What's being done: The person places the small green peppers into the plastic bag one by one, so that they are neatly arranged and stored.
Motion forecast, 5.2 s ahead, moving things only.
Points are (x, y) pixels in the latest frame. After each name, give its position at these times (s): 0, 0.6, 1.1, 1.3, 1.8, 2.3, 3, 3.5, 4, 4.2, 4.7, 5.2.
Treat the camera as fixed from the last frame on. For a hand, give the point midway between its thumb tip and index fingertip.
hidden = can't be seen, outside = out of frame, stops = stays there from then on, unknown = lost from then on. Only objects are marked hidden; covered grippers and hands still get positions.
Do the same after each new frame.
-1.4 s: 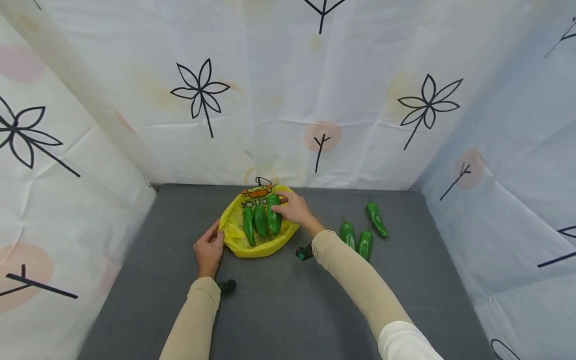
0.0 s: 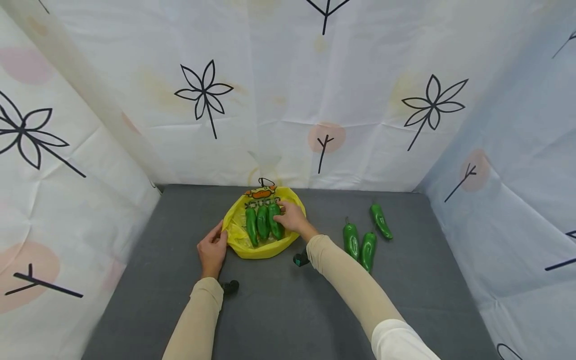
right hand: (273, 210) (275, 210) (270, 211) (270, 207) (273, 204) (283, 204) (303, 206) unknown

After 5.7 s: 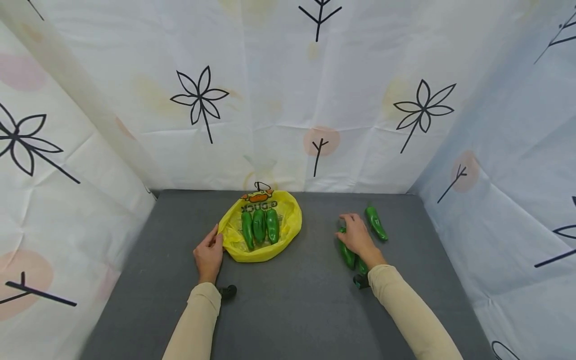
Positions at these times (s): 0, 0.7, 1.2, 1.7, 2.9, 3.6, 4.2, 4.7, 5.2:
small green pepper: (347, 247) (344, 247) (338, 243) (328, 229) (309, 210) (291, 211) (275, 213) (272, 217) (269, 220)
right hand: (338, 227) (340, 234) (335, 228) (326, 214) (306, 196) (286, 197) (270, 199) (267, 202) (265, 206)

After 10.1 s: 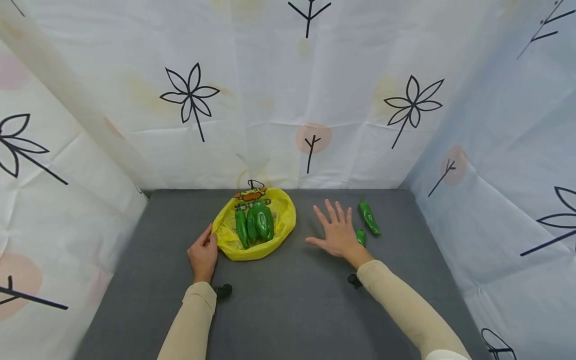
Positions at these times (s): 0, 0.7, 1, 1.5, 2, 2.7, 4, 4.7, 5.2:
small green pepper: (361, 238) (361, 238) (361, 238) (361, 238) (360, 247) (351, 241) (325, 219) (305, 211) (289, 212)
right hand: (310, 224) (337, 225) (345, 228) (354, 233) (354, 236) (346, 228) (320, 206) (299, 201) (283, 201)

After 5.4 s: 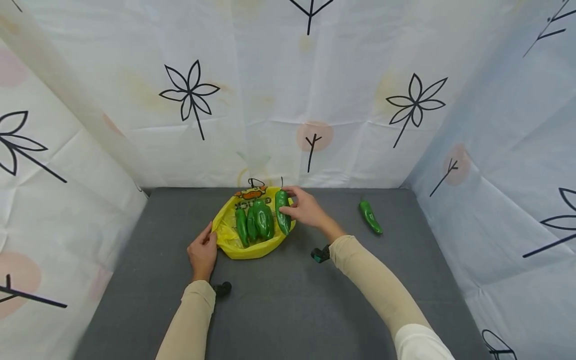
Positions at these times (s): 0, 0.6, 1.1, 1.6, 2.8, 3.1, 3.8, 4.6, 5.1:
small green pepper: (283, 212) (267, 213) (258, 216) (251, 219) (246, 225) stops
right hand: (279, 199) (261, 199) (251, 203) (244, 205) (246, 207) (246, 205) (253, 198) (272, 197) (286, 199)

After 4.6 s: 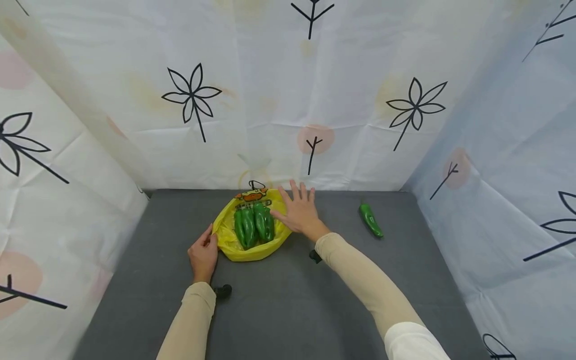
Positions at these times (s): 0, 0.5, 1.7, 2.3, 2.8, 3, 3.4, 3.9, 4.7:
small green pepper: (371, 221) (371, 221) (371, 221) (371, 221) (371, 221) (371, 221) (365, 218) (358, 215) (340, 220)
right hand: (273, 199) (287, 201) (326, 208) (345, 211) (352, 213) (355, 212) (358, 212) (361, 213) (340, 209)

